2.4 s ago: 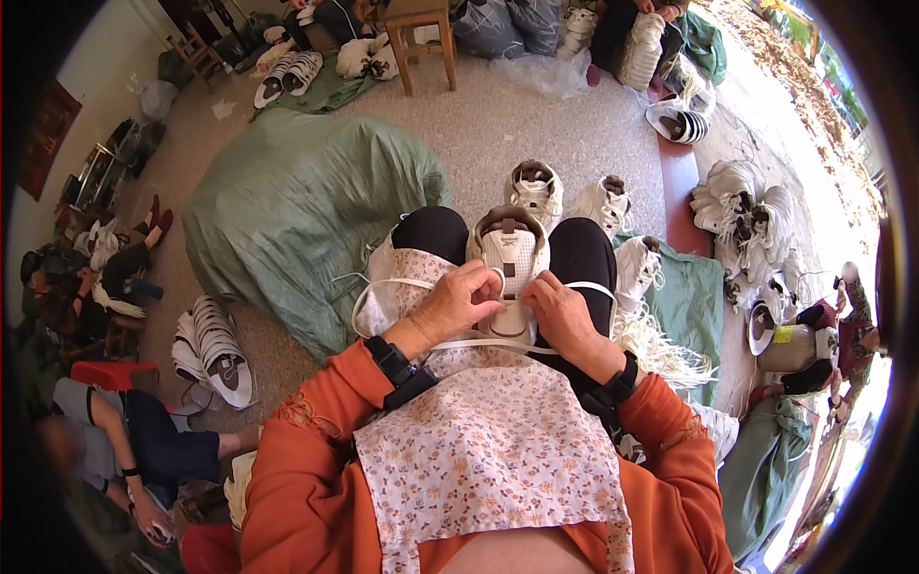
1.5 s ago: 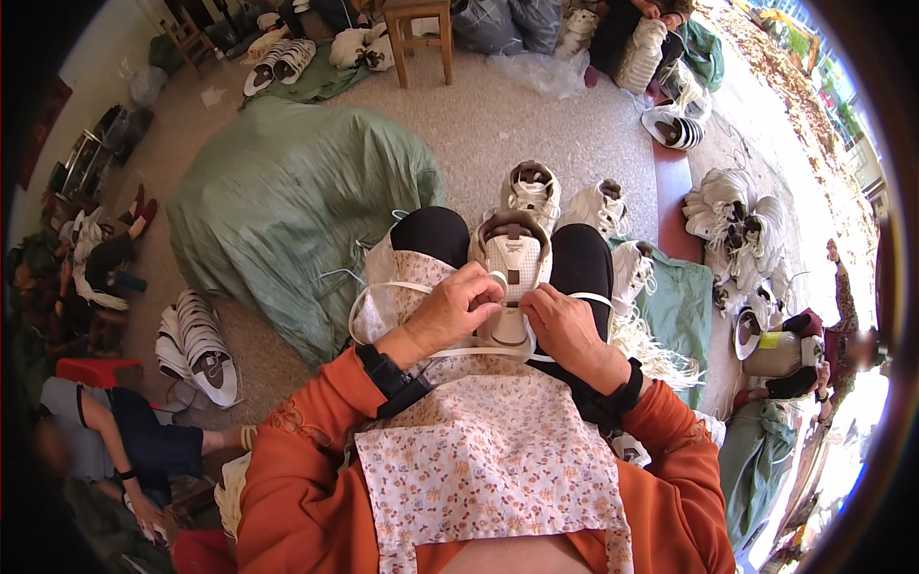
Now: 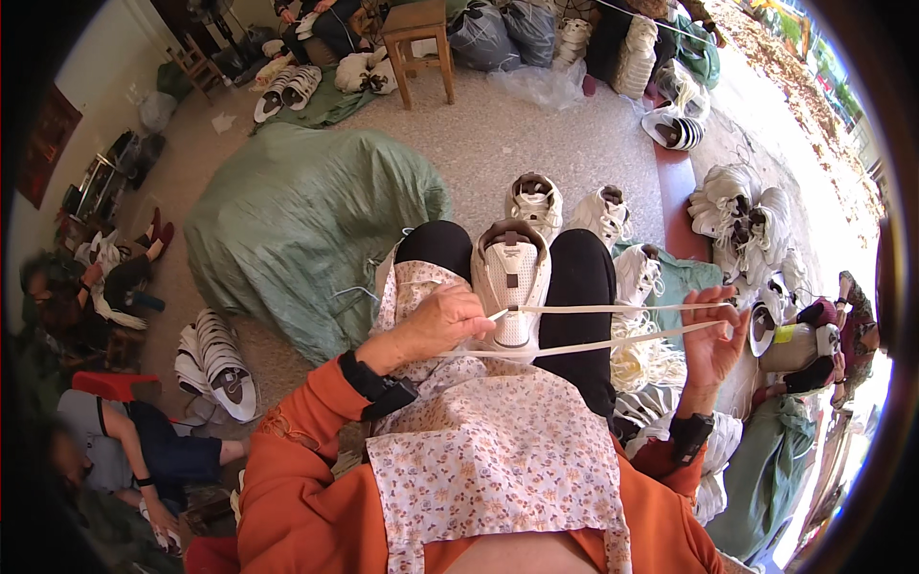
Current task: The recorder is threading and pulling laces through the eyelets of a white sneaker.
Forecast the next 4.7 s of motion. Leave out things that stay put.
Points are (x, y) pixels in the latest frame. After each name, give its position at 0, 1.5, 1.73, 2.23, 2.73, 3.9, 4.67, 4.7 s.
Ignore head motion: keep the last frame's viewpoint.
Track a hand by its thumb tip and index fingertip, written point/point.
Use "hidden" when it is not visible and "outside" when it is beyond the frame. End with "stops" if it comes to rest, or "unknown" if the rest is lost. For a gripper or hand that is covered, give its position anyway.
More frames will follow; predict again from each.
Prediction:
flat white shoelace: (546, 309) (511, 310) stops
left hand: (487, 329)/(477, 330) (135, 338)/(137, 327) (159, 325)/(161, 318) (287, 264)/(292, 253) (487, 318)/(489, 312) (488, 302)/(494, 286) (493, 310)/(500, 286) (492, 313)/(499, 288)
right hand: (749, 313)/(739, 330) (737, 323)/(734, 315) (781, 358)/(778, 353) (633, 277)/(632, 271) (540, 315)/(542, 319) (536, 315)/(542, 316) (526, 301)/(519, 291) (521, 303)/(514, 294)

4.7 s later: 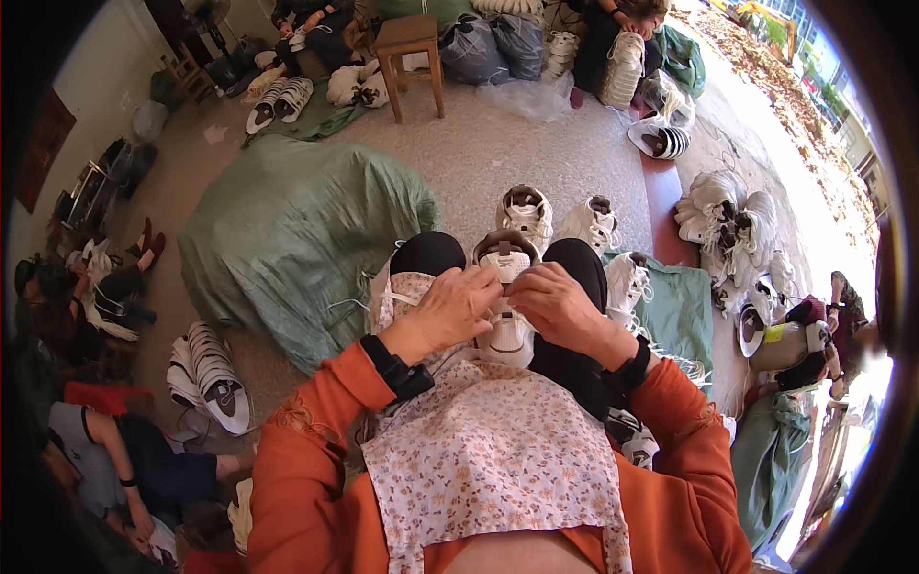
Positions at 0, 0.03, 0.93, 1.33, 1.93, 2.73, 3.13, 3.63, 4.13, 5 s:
flat white shoelace: (503, 313) (503, 313) (527, 320) (524, 315) (516, 332) (503, 305) (495, 310) (499, 309) (507, 308) (529, 320)
left hand: (489, 318)/(496, 294) (488, 320)/(495, 296) (494, 326)/(484, 312) (511, 318)/(504, 307) (523, 309)/(526, 302) (510, 259)/(516, 261) (480, 235)/(498, 242) (491, 260)/(503, 271) (502, 285)/(507, 290) (518, 332)/(524, 275)
right hand: (522, 308)/(515, 298) (517, 310)/(510, 301) (508, 282)/(508, 278) (537, 300)/(533, 287) (539, 328)/(539, 309) (526, 315)/(529, 303) (527, 292)/(520, 291) (532, 274)/(527, 274) (521, 281)/(514, 283) (544, 258)/(545, 269)

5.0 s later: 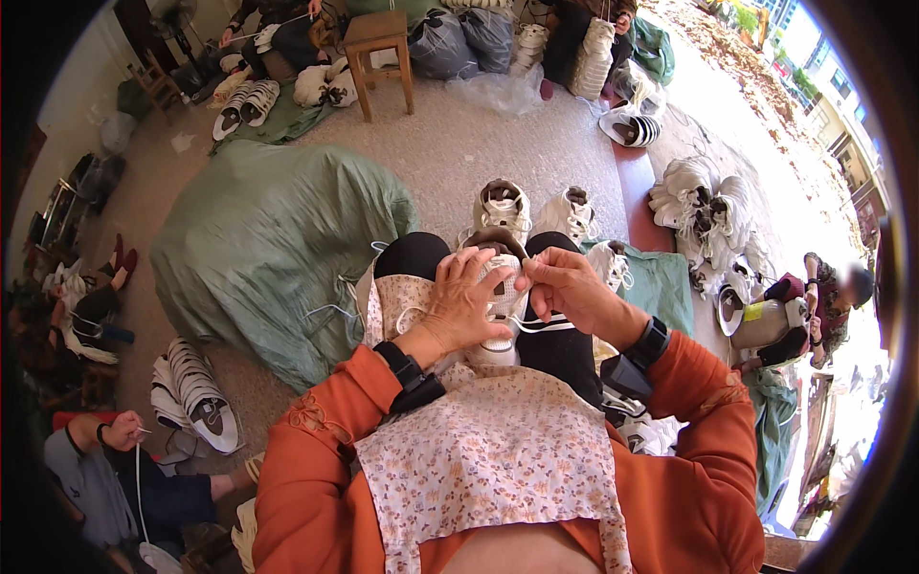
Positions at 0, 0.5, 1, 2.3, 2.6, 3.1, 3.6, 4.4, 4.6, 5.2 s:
flat white shoelace: (520, 319) (560, 283) (619, 228) (531, 287) (530, 287) (550, 263) (540, 275) stops
left hand: (507, 330)/(510, 273) (511, 326)/(516, 269) (484, 319)/(489, 302) (481, 328)/(485, 322) (477, 316)/(474, 306) (493, 340)/(482, 248) (494, 338)/(481, 248) (503, 335)/(482, 240) stops

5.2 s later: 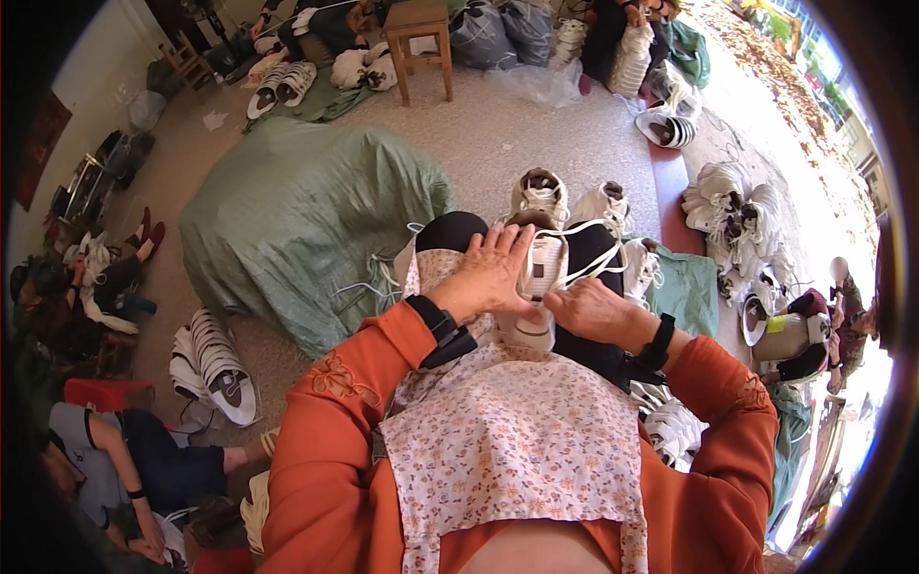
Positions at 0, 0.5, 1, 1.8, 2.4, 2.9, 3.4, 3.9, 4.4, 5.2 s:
flat white shoelace: (574, 265) (579, 268) (574, 239) (604, 206) (608, 197) (610, 193) (656, 268) (533, 286) (537, 286) (538, 299)
left hand: (537, 319)/(528, 226) (538, 319)/(525, 226) (542, 322)/(523, 226) (535, 310)/(523, 216) (548, 309)/(540, 222) (524, 233)/(537, 235) (573, 341)/(573, 327) (308, 228)/(337, 244) (519, 271)/(525, 260) (542, 292)/(544, 282)
right hand: (561, 311)/(564, 306) (564, 314)/(573, 309) (575, 282)/(578, 278) (662, 54)/(639, 44) unknown

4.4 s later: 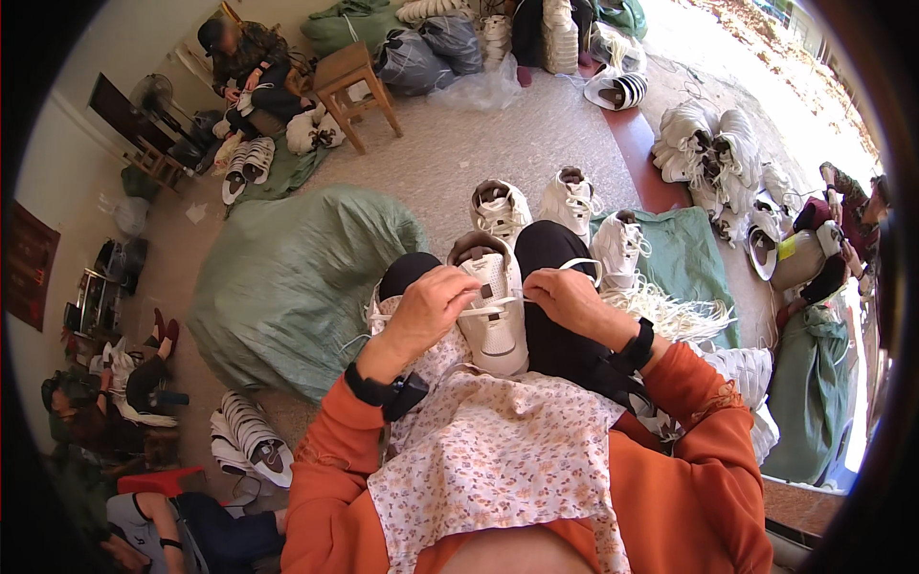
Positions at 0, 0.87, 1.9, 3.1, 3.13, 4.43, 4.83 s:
flat white shoelace: (494, 304) (503, 315) (510, 310) (494, 308) (494, 308) (428, 321) (396, 325)
left hand: (469, 297)/(471, 285) (504, 307)/(504, 297) (486, 292)/(486, 288) (478, 300)/(454, 304) (478, 301)/(453, 306) (339, 327)/(366, 344) (159, 361)/(178, 361)
right hand: (532, 289)/(531, 288) (527, 305)/(525, 307) (520, 303)/(519, 287) (531, 291)/(526, 298) (531, 291)/(527, 298) (496, 293)/(499, 292) (491, 295)/(491, 287)

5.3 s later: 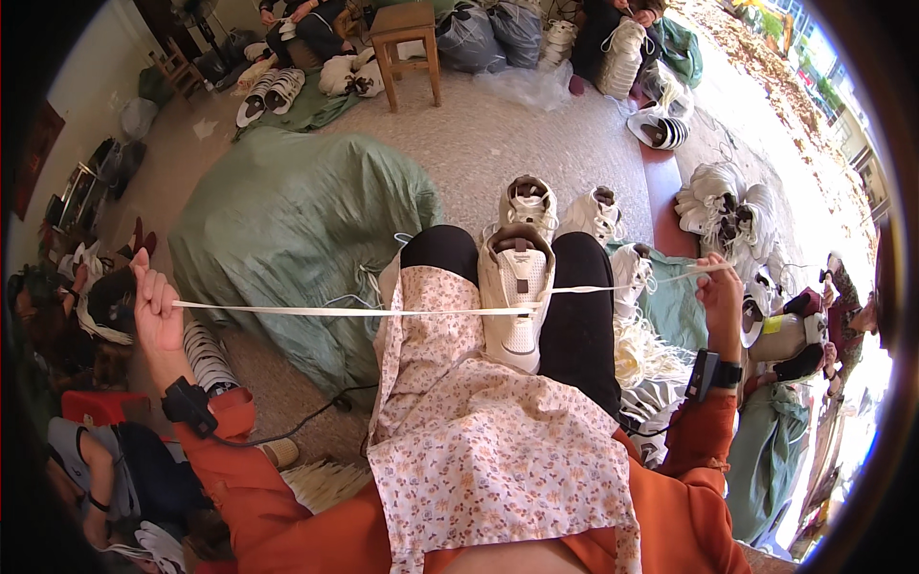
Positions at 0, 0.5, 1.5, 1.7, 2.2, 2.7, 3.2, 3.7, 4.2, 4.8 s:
flat white shoelace: (503, 310) (505, 312) (508, 310) (508, 310) (529, 301) (534, 295) (549, 287) (560, 283) (573, 282) (517, 298)
left hand: (136, 268)/(148, 243) (472, 295)/(470, 295) (496, 301)/(512, 265) (490, 308)/(505, 279) (502, 319)/(494, 299) (513, 325)/(508, 311) (504, 320)/(496, 316) (518, 319)/(526, 311) (561, 386)/(586, 364) (392, 303)/(384, 285)
right hand: (714, 259)/(708, 252) (528, 312)/(533, 305) (519, 297)/(516, 293) (512, 299)/(508, 294) (544, 255)/(543, 252) (549, 225)/(534, 231) (686, 189)/(683, 192) (762, 190)/(754, 180) (777, 214)/(770, 196) (640, 238)/(640, 247)

